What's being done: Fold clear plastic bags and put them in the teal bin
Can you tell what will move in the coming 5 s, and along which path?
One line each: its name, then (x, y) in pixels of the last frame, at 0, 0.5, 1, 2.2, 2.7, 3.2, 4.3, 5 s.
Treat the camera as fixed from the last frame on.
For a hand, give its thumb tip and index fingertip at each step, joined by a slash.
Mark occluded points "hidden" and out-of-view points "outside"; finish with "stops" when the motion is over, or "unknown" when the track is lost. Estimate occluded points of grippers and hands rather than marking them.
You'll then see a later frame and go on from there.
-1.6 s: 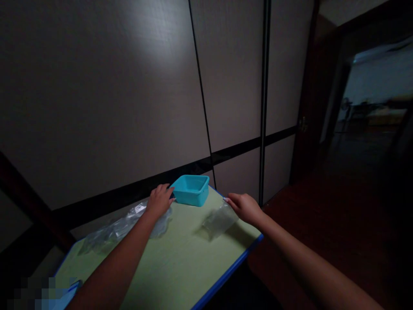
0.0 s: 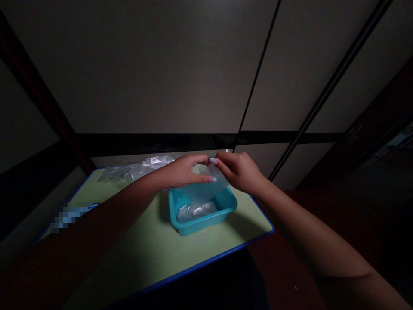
folded clear plastic bag: (208, 184) (205, 195) (208, 200) (199, 204) (203, 204) (196, 211) (189, 220) (193, 220)
left hand: (215, 180)/(216, 167) (208, 192)/(215, 161) (218, 192)/(215, 177) (198, 203)/(194, 205) (213, 195)/(193, 207) (198, 204)/(193, 210) (197, 215)/(199, 201) (193, 215)/(193, 220)
right hand: (213, 162)/(217, 169) (208, 172)/(214, 178) (214, 178)/(215, 182) (239, 165)/(232, 173) (250, 173)/(241, 178) (218, 204)/(212, 214) unknown

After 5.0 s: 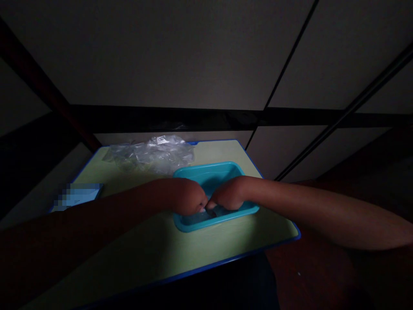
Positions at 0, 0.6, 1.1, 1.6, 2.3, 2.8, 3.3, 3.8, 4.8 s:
folded clear plastic bag: (201, 215) (201, 213) (204, 215) (205, 213) (206, 207) (206, 207) hidden hidden hidden
teal plastic bin: (213, 195) (213, 195) (213, 195) (213, 195) (216, 195) (222, 192) (237, 142) (227, 142) (221, 145)
left hand: (202, 211)/(201, 214) (205, 208)/(207, 206) (199, 210)/(201, 211) (193, 212)/(195, 213) (160, 192)/(154, 188) (163, 182)/(162, 183) (169, 196)/(169, 188) (167, 190)/(164, 178) (166, 187)/(163, 174)

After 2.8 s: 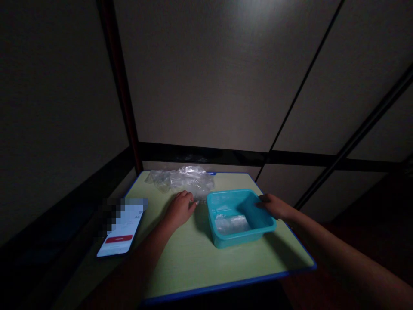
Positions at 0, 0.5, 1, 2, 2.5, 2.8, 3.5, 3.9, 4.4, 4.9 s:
teal plastic bin: (240, 217) (250, 176) (241, 174) stops
clear glove-shaped plastic bag: hidden hidden hidden (200, 184) (208, 190) (205, 197) (195, 204) (196, 203) (201, 206) (209, 211)
left hand: (195, 202)/(194, 203) (200, 215)/(199, 208) (196, 210)/(192, 200) (197, 206)/(193, 196) (198, 194)/(197, 186) (198, 199)/(195, 202) (191, 191)/(191, 199) (192, 192)/(193, 199) (195, 194)/(192, 208) (206, 230)/(207, 195)
right hand: (256, 205)/(256, 209) (265, 173)/(265, 175) (251, 168)/(252, 171) (205, 174)/(204, 168) (224, 174)/(215, 167) (220, 182)/(215, 179) (202, 206)/(201, 191) (203, 195)/(204, 199) (223, 182)/(220, 191) (231, 180)/(227, 190)

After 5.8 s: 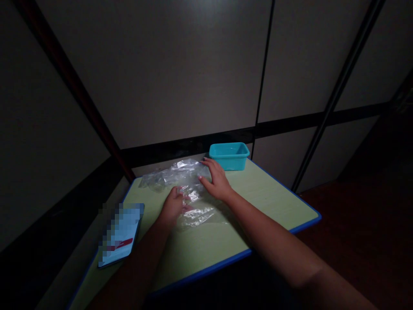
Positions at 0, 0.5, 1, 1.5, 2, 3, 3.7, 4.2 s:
clear glove-shaped plastic bag: (198, 207) (200, 211) (206, 214) (213, 223) (210, 224) (211, 221) (215, 218) (214, 217)
left hand: (185, 192)/(184, 187) (195, 197)/(196, 196) (206, 220)/(206, 197) (208, 244)/(210, 202) (210, 228)/(203, 197) (206, 236)/(194, 195) (210, 229)/(202, 197) (208, 230)/(201, 197)
right hand: (200, 177)/(201, 163) (199, 202)/(198, 184) (208, 192)/(213, 189) (213, 192)/(213, 191) (210, 180)/(206, 180) (208, 186)/(210, 175) (226, 191)/(224, 186) (227, 186)/(226, 185)

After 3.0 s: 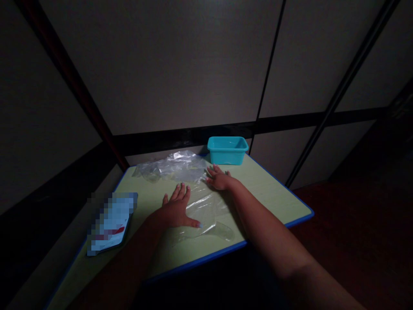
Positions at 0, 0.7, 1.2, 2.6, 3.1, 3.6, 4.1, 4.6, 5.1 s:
clear glove-shaped plastic bag: (205, 213) (209, 210) (209, 209) (210, 211) (209, 209) (207, 205) (206, 202) (201, 205) (205, 215)
left hand: (200, 227)/(189, 187) (204, 221)/(198, 189) stops
right hand: (204, 178)/(207, 168) (223, 184)/(220, 179) (223, 179)/(223, 178) (212, 183)/(215, 167) (229, 190)/(227, 167) (220, 202)/(213, 174) (225, 201)/(217, 172) (217, 217)/(203, 183) (213, 186)/(211, 174)

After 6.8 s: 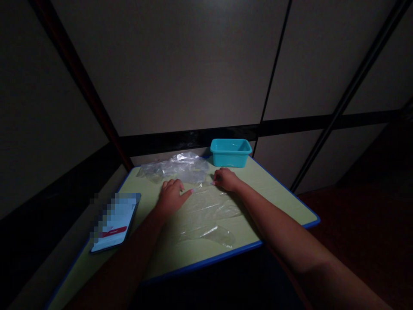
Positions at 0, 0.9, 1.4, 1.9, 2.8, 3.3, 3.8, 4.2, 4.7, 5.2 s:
left hand: (191, 191)/(183, 191) (198, 190)/(191, 199) (202, 197)/(193, 205) (202, 196)/(193, 205) (204, 198)/(196, 206) (203, 199)/(198, 205) (203, 202)/(198, 206) stops
right hand: (213, 184)/(215, 180) (227, 259)/(205, 229) (221, 245)/(222, 238) (219, 226)/(217, 231) (224, 247)/(215, 242) (220, 245)/(218, 233) (215, 231)/(215, 232) (231, 244)/(215, 236) (220, 229)/(217, 232) (216, 223)/(214, 225)

